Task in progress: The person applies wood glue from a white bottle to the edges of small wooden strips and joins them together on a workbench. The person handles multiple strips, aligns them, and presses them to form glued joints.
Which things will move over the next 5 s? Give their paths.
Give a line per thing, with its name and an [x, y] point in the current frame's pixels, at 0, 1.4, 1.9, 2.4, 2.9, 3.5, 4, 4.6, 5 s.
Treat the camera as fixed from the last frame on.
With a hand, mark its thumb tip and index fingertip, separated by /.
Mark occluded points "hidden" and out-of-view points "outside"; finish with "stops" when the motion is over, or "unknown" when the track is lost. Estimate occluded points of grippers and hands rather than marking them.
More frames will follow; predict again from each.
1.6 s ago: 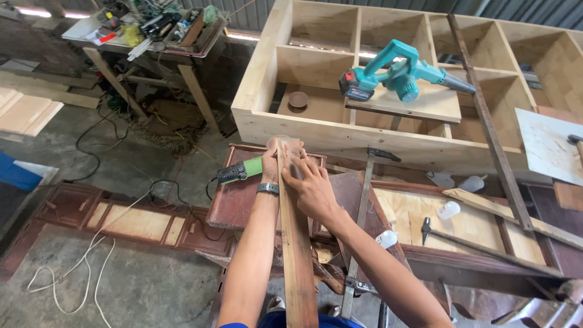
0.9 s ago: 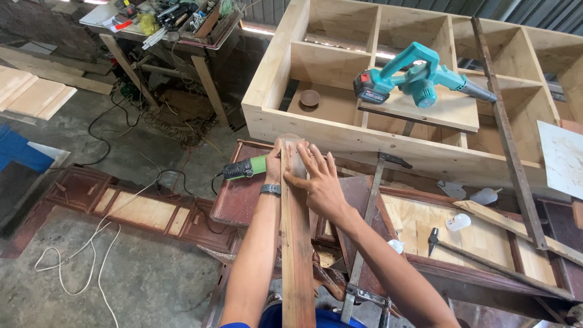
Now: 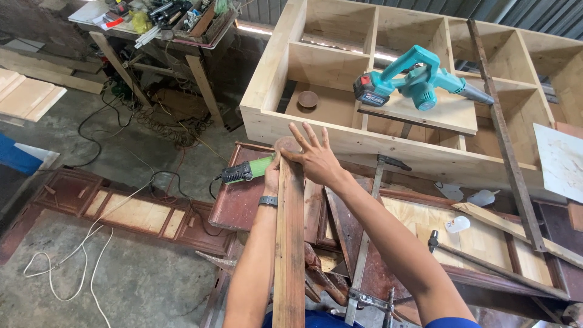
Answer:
reddish wooden plank with thin edge strip: [291, 240] [304, 244] [295, 238] [297, 244] [320, 242] [320, 247] [319, 251] stops
white glue bottle: [396, 251] [396, 251] [396, 251] [396, 251] [379, 218] [364, 191] [362, 188] [356, 185] [354, 184]
left hand: [284, 150]/[293, 144] [299, 154]/[309, 152] [290, 148]/[306, 153] [301, 152]/[322, 154] [328, 145]/[327, 158] [321, 154]/[325, 163] [324, 156]/[329, 165] [320, 159]/[322, 167] [316, 159]/[317, 166]
right hand: [309, 174]/[281, 152] [310, 167]/[306, 152] [323, 213]/[324, 212] [375, 262]/[413, 255] [360, 226]/[381, 217] [348, 188]/[353, 191] [346, 186]/[352, 191] [343, 183]/[350, 187] [341, 184]/[349, 187]

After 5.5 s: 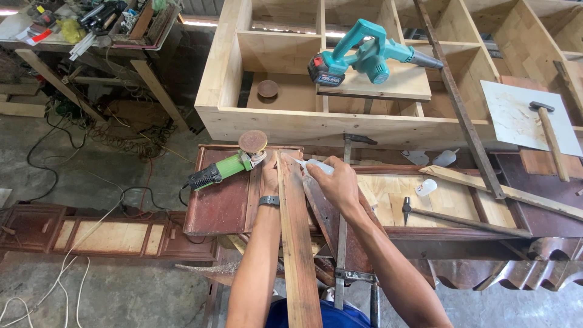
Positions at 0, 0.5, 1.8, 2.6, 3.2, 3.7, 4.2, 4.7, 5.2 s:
reddish wooden plank with thin edge strip: [296, 241] [296, 241] [296, 237] [294, 232] [289, 231] [274, 230] [273, 229] [287, 216] [290, 200]
white glue bottle: [320, 168] [318, 168] [315, 181] [316, 192] [341, 206] [368, 230] stops
left hand: [286, 146]/[288, 152] [282, 150]/[285, 152] [270, 146]/[274, 152] [264, 140]/[284, 141] [254, 142]/[277, 141] [252, 137]/[278, 143] [249, 136]/[274, 144] [251, 133]/[275, 136] [253, 135]/[281, 129]
right hand: [307, 169]/[317, 171] [306, 168]/[318, 171] [302, 182]/[314, 185] [306, 194]/[316, 196] [334, 207]/[334, 200] [356, 233]/[373, 228] [366, 248]/[391, 222] [281, 259]/[306, 223] [291, 259]/[317, 231]

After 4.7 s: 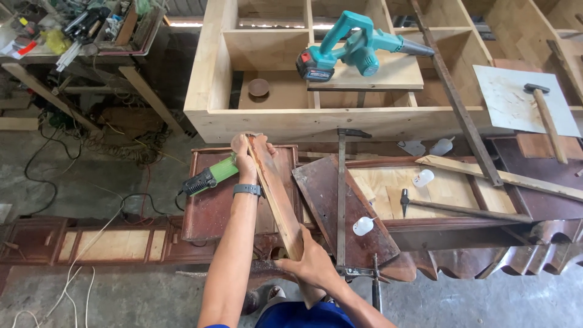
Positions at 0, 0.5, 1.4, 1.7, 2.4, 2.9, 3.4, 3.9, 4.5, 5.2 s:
reddish wooden plank with thin edge strip: [282, 217] [284, 201] [305, 241] [297, 242] [277, 238] [270, 235] [270, 235] [252, 232] [217, 226] [223, 221]
left hand: [241, 134]/[266, 137] [242, 137]/[270, 130] [264, 171]/[288, 172] [265, 166]/[282, 174] [298, 160]/[281, 167] [293, 156]/[277, 164] [296, 171]/[278, 161] [290, 170]/[272, 159] [284, 199]/[276, 182] [286, 201]/[276, 180]
right hand: [277, 261]/[302, 222] [288, 259]/[313, 230] [320, 240]/[292, 249] [308, 255]/[295, 259] [266, 279]/[258, 257] [257, 280]/[247, 260] [258, 280]/[256, 262] [250, 280]/[246, 276] [319, 149]/[325, 150] [324, 155]/[327, 157]

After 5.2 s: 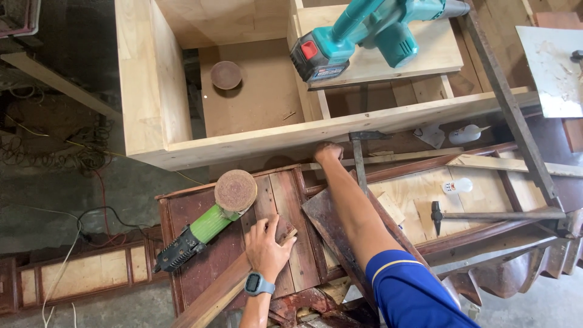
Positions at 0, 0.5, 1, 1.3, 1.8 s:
left hand: [295, 239]/[278, 216] [296, 239]/[277, 217] [293, 237]/[273, 217] [286, 251]/[258, 227] [281, 254]/[259, 234]
right hand: [322, 155]/[324, 153] [313, 161]/[313, 161] [305, 163]/[308, 167] [291, 226]/[301, 227] [297, 236]/[294, 224]

